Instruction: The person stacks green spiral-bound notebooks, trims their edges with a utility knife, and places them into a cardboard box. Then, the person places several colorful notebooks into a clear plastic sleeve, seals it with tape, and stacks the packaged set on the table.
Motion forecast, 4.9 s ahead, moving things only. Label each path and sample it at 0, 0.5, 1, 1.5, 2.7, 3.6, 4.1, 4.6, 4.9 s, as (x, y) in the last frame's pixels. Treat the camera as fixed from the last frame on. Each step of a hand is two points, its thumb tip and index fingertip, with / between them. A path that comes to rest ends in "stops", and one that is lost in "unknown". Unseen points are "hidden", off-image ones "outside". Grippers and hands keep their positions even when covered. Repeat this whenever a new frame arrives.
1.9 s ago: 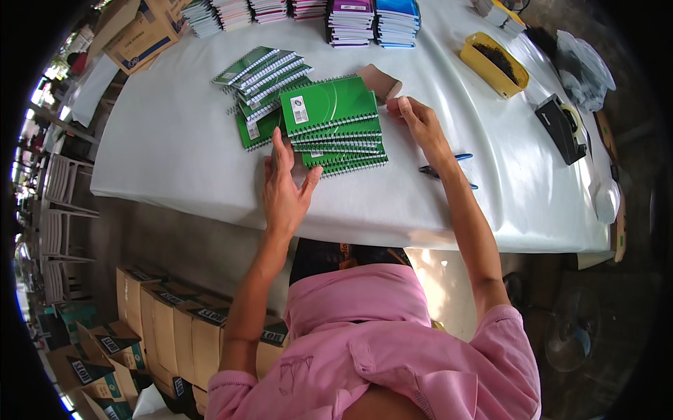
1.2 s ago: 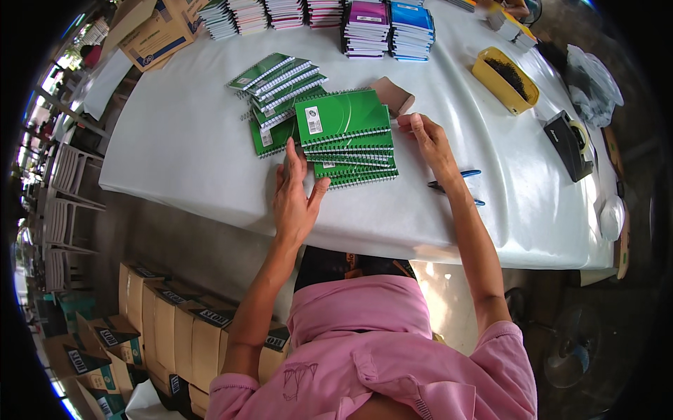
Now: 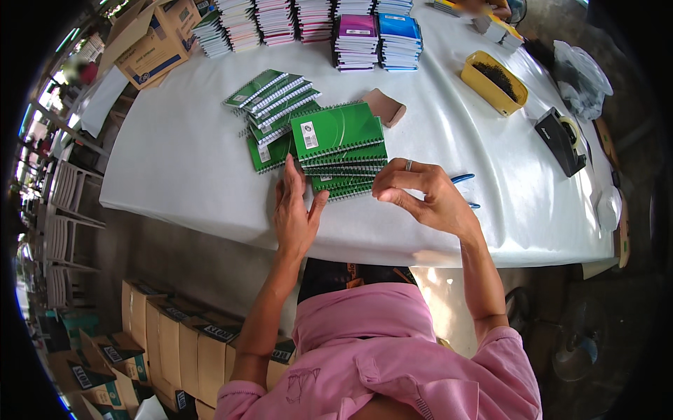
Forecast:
stack of green spiral notebooks: (341, 147) (341, 147) (341, 147) (341, 147) (344, 159) stops
left hand: (326, 189)/(287, 156) (330, 191)/(286, 158) (295, 152)/(269, 133) (346, 78)/(325, 83) (368, 119)/(337, 145) (369, 125)/(334, 144) stops
right hand: (380, 200)/(380, 194) (450, 105)/(426, 103) (404, 105)/(391, 108) (371, 199)/(369, 197) stops

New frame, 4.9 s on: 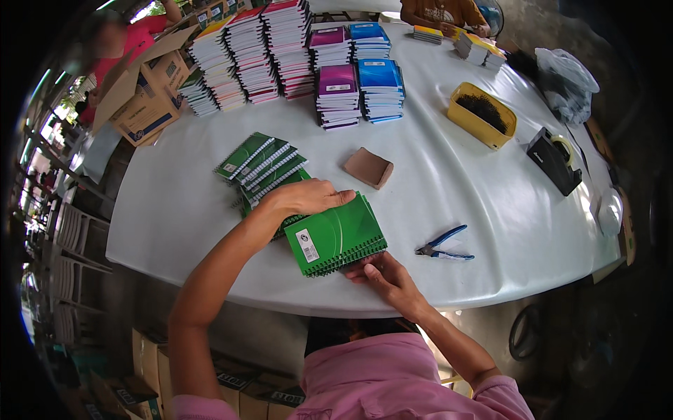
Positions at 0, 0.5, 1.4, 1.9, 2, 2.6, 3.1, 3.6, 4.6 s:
stack of green spiral notebooks: (335, 235) (337, 235) (341, 235) (340, 238) (340, 238) (340, 238) (337, 233) (349, 230) (346, 232)
left hand: (357, 195)/(327, 213) (359, 195)/(325, 214) (356, 189)/(338, 202) (274, 203)/(275, 177) (273, 229)/(262, 197) (316, 214)/(303, 183) (338, 182)/(317, 211) (336, 208)/(335, 225) (345, 275)/(305, 207)
right hand: (367, 265)/(361, 261) (367, 266)/(362, 261) (372, 269)/(367, 263) (406, 227)/(398, 226) (395, 236)/(390, 217) (366, 268)/(379, 202) (377, 264)/(373, 257) (373, 213)/(362, 220) (367, 272)/(383, 195)

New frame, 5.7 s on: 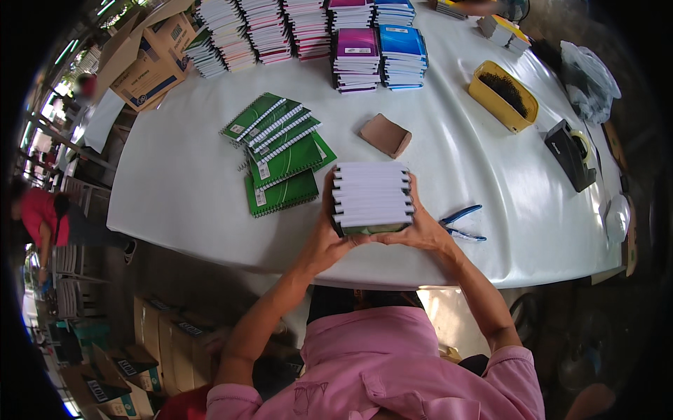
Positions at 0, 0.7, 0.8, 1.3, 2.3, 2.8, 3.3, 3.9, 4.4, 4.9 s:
stack of green spiral notebooks: (371, 197) (361, 119) (330, 96) (300, 69) (295, 75) stops
stack of green spiral notebooks with untrimmed wires: (278, 149) (278, 149) (278, 149) (289, 148) (288, 183) (287, 199) (302, 197) (309, 197) (309, 206) (306, 215)
left hand: (374, 241)/(333, 174) (269, 116)/(258, 99) (249, 106)/(238, 98) (259, 113)/(253, 111) (266, 156)/(256, 133) (284, 223)/(240, 208) (312, 246)/(252, 203) (311, 244)/(256, 205) (307, 239)/(255, 207) (272, 229)/(271, 205)
right hand: (374, 242)/(393, 166) (368, 129)/(355, 116) (336, 98)/(326, 98) (289, 58)/(296, 67) (301, 139)/(309, 127) (316, 171)/(318, 151) (328, 176)/(334, 157) (322, 168)/(334, 132) (299, 192)/(308, 166) (336, 169)/(339, 183)

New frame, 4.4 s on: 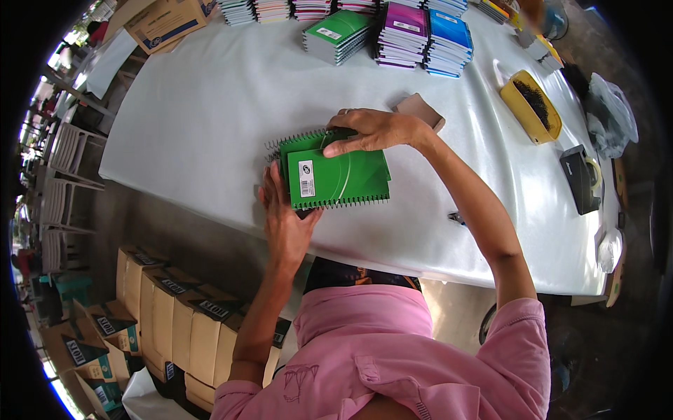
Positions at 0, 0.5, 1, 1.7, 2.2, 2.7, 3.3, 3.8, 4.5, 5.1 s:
left hand: (321, 207)/(272, 164) (293, 191)/(291, 165) (333, 204)/(328, 172) (318, 214)/(277, 166) (315, 215)/(272, 166) (322, 222)/(273, 171) (320, 228)/(260, 171) (297, 209)/(253, 162) (340, 271)/(327, 205) (293, 196)/(275, 171)
right hand: (328, 155)/(334, 130) (378, 139)/(367, 153) (343, 159)/(339, 133) (344, 157)/(342, 136) (349, 167)/(341, 143) (347, 164)/(342, 139) (346, 168)/(340, 142) (351, 161)/(347, 128) (391, 251)/(382, 233) (383, 164)/(378, 154)

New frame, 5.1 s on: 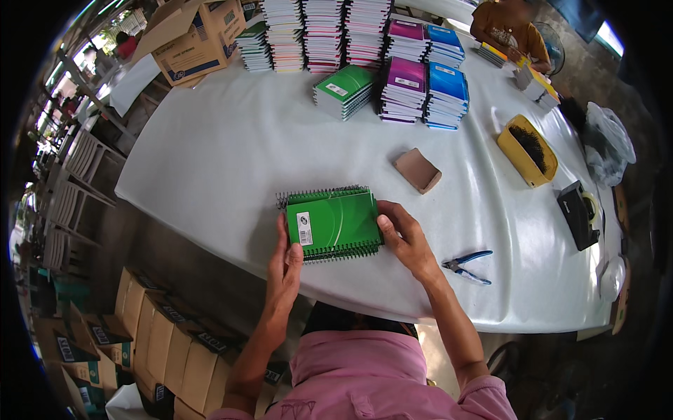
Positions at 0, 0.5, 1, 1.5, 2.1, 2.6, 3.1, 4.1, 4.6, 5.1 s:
stack of green spiral notebooks with untrimmed wires: (332, 224) (334, 224) (316, 233) (316, 233) (332, 225) (334, 226) (336, 223) (352, 239) (348, 232) (362, 236)
left hand: (297, 243)/(282, 218) (298, 244)/(283, 219) outside/(132, 397) outside/(141, 404) (301, 251)/(291, 230) (285, 266)/(267, 247) (313, 189)/(310, 183) (347, 186)/(350, 201) (291, 182)/(285, 172) (293, 234)/(288, 223)
right hand: (379, 217)/(376, 208) (385, 220)/(385, 212) (541, 418)/(560, 411) (537, 392)/(517, 381) (367, 229)/(377, 204) (336, 192)/(346, 195) (382, 220)/(382, 224) (369, 274)/(374, 256) (406, 212)/(408, 214) (415, 212)/(410, 229)

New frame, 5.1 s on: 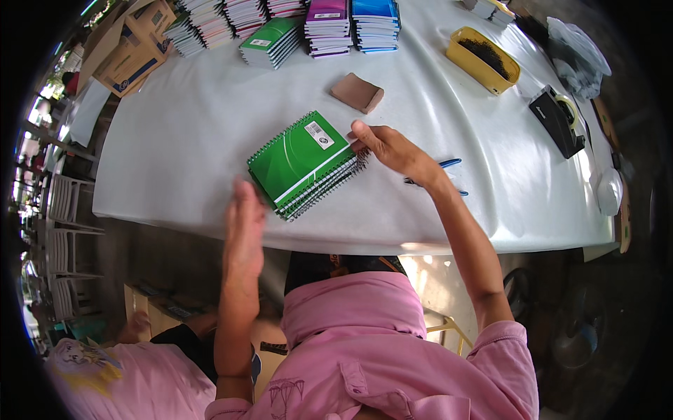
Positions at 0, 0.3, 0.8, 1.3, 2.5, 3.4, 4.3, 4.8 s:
blue-handled cutting pliers: (436, 177) (436, 177) (436, 177) (422, 171) (346, 189) (348, 190) (349, 194) (346, 207)
left hand: (233, 180)/(235, 175) (270, 101)/(274, 116) (292, 123)/(283, 139) (336, 172)/(334, 142) (344, 153)/(384, 124) (343, 152)/(385, 131) (341, 154)/(387, 136) (341, 159)/(386, 144)
right hand: (350, 124)/(360, 149) (312, 237)/(327, 225) (320, 220)/(320, 213) (431, 185)/(431, 168) (366, 164)/(329, 199) (365, 170)/(335, 203) (369, 170)/(331, 203) (365, 179)/(325, 212)

